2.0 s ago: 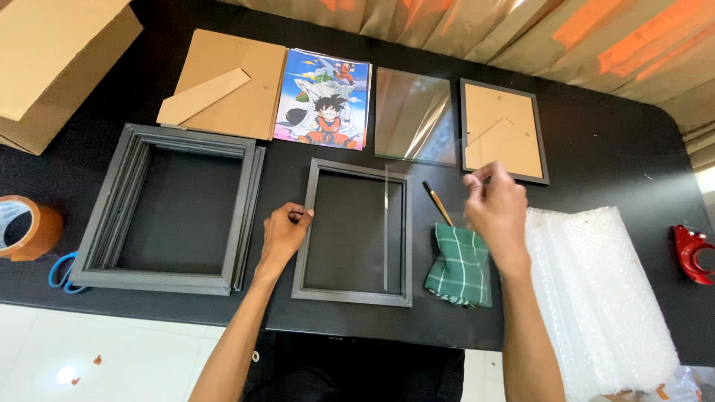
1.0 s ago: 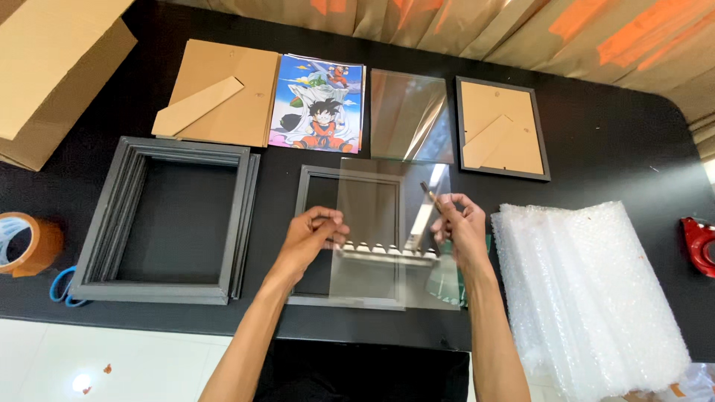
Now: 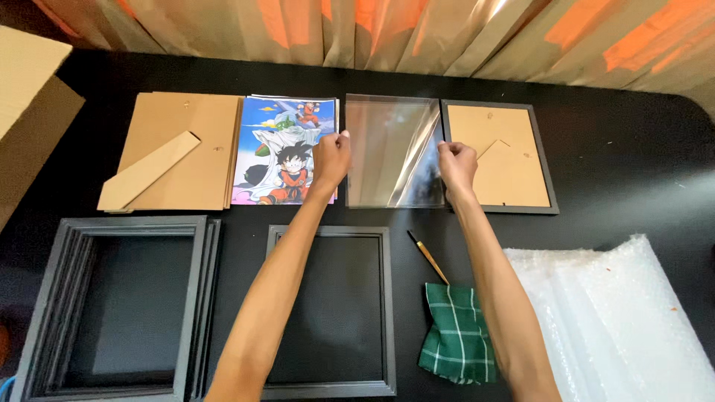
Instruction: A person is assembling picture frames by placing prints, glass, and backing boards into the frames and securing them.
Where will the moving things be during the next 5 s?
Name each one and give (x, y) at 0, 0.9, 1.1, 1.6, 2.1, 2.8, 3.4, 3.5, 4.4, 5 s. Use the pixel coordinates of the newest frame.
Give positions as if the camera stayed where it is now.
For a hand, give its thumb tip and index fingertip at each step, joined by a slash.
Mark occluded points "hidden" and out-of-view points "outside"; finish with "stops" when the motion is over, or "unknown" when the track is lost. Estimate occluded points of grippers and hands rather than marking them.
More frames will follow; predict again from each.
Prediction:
empty gray picture frame: (328, 307) (328, 307) (328, 307) (328, 307) (328, 307) (331, 304) (176, 289) (147, 286) (139, 291) (136, 288)
left hand: (345, 134)/(349, 153) (352, 148)/(350, 156) (354, 149)/(350, 154) (353, 153)/(349, 146) (292, 257)/(294, 241) (269, 369)/(251, 355) outside/(8, 390) (23, 395)/outside (9, 376)/outside (20, 371)/outside
right hand: (443, 144)/(442, 147) (432, 140)/(432, 153) (431, 142)/(435, 154) (428, 150)/(437, 149) (408, 247)/(412, 239) (380, 377)/(393, 365) outside/(235, 360) outside/(207, 355) outside/(174, 360) outside/(173, 365)

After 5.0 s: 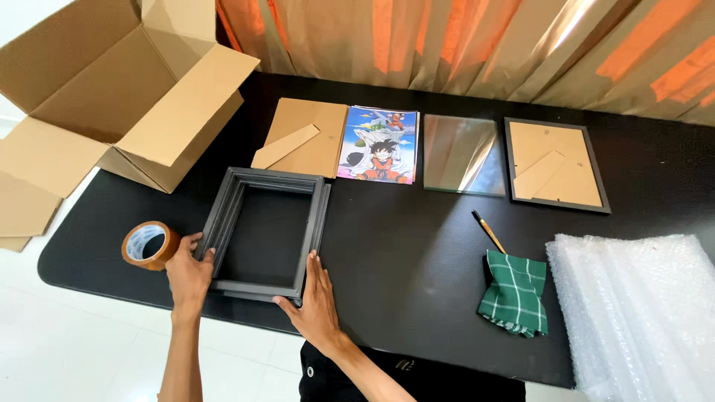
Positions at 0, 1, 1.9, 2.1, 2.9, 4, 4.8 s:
gray picture frame with brown backing board: (555, 164) (555, 164) (555, 164) (553, 166) (554, 172) (409, 255) (403, 262)
left hand: (212, 250)/(200, 235) (216, 251)/(200, 240) (499, 189)/(500, 180) (531, 185)/(532, 178) (525, 165)/(524, 172) (366, 270)/(355, 262) (363, 278)/(350, 263)
right hand: (275, 297)/(311, 255) (291, 318)/(317, 261) (619, 182)/(611, 183) (607, 187)/(610, 189) (617, 189)/(612, 203) (459, 287)/(463, 289) (447, 294)/(460, 289)

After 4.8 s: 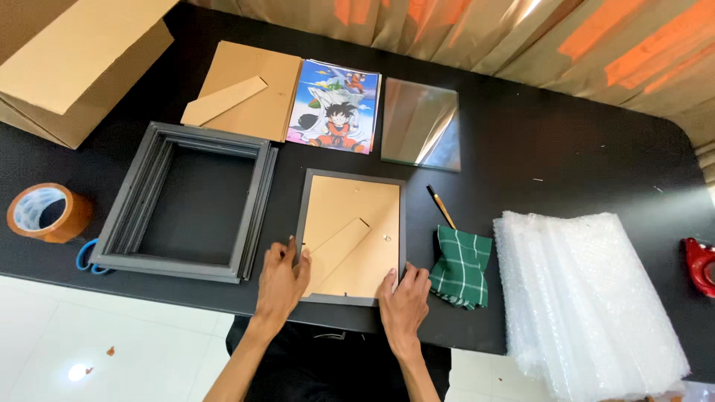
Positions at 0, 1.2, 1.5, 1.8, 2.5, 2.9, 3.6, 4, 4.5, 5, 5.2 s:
wooden-handled prying tool: (441, 207) (441, 207) (441, 207) (434, 201) (340, 231) (334, 233) (331, 230) (329, 229) stops
left hand: (305, 256)/(293, 239) (302, 238)/(302, 223) (302, 240)/(302, 224) (303, 241)/(303, 225) (303, 243)/(302, 225) (303, 244)/(302, 225) (308, 247)/(300, 222) stops
right hand: (393, 273)/(407, 267) (408, 264)/(413, 267) (437, 206)/(453, 193) (438, 207)/(444, 208) (341, 238)/(333, 235) (336, 237)/(331, 236) (332, 235)/(328, 234) (333, 232)/(328, 234) (333, 234)/(327, 234) (343, 234)/(326, 228) (343, 231)/(325, 226)

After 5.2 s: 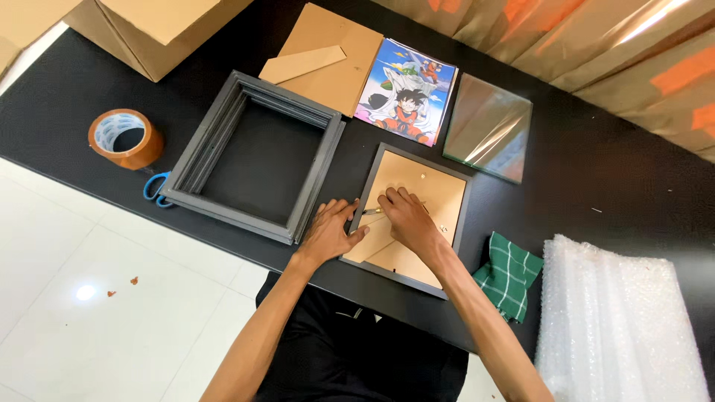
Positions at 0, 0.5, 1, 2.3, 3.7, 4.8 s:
wooden-handled prying tool: (381, 210) (377, 206) (381, 203) (400, 205) (415, 253) (424, 252)
left hand: (368, 228)/(360, 204) (365, 228)/(358, 202) (366, 230)/(361, 204) (368, 227)/(360, 204) (375, 214)/(364, 205) (373, 215)/(366, 206)
right hand: (400, 219)/(383, 210) (396, 216)/(381, 204) (390, 219)/(377, 200) (413, 217)/(397, 200) (418, 252)/(419, 254) (432, 221)/(439, 217)

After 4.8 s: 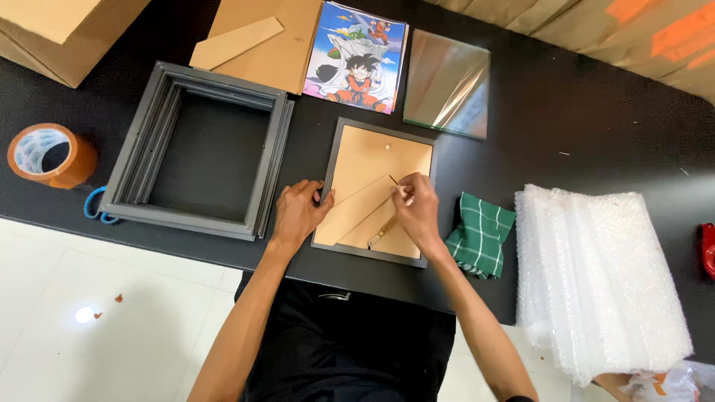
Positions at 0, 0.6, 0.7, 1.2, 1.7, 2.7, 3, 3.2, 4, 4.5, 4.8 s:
wooden-handled prying tool: (389, 224) (394, 240) (394, 240) (401, 224) (388, 226) (388, 221) (385, 223) (388, 226) (388, 230) (392, 215) (393, 217)
left hand: (332, 194)/(324, 186) (331, 195)/(322, 187) (331, 196)/(323, 188) (330, 197)/(322, 189) (332, 198)/(323, 188) (333, 196)/(324, 187) (337, 197)/(324, 187) (335, 198)/(324, 188) (334, 198)/(323, 187) (362, 253)/(361, 227) (366, 255)/(371, 227)
right hand: (393, 191)/(400, 186) (409, 246)/(402, 244) (406, 247)/(405, 246) (414, 211)/(410, 210) (400, 210)/(394, 214) (382, 221)/(378, 227) (381, 224)/(377, 231) (381, 227)/(377, 234) (382, 229)/(377, 235) (387, 211)/(381, 220) (388, 214)/(383, 221)

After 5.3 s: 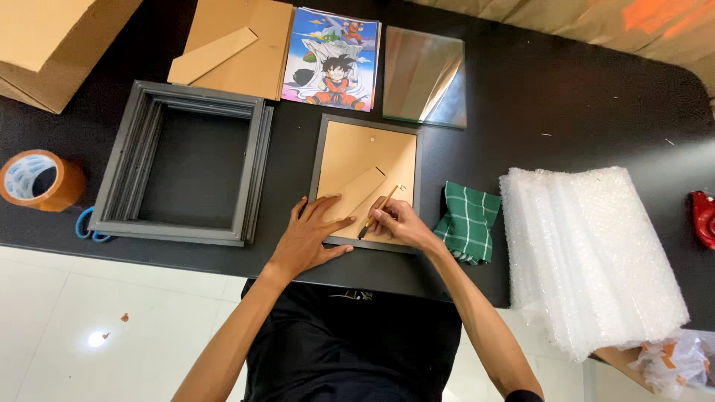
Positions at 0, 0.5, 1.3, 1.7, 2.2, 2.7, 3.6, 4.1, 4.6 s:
wooden-handled prying tool: (379, 211) (378, 209) (380, 213) (380, 220) (382, 220) (384, 233) (382, 240) (438, 167) (438, 159)
right hand: (373, 209)/(369, 217) (368, 212)/(367, 219) (364, 224)/(364, 229) (367, 230)/(363, 232) (368, 230)/(366, 233) (366, 239)/(364, 239) (368, 236)/(365, 237) (418, 182)/(424, 195) (426, 174)/(442, 187)

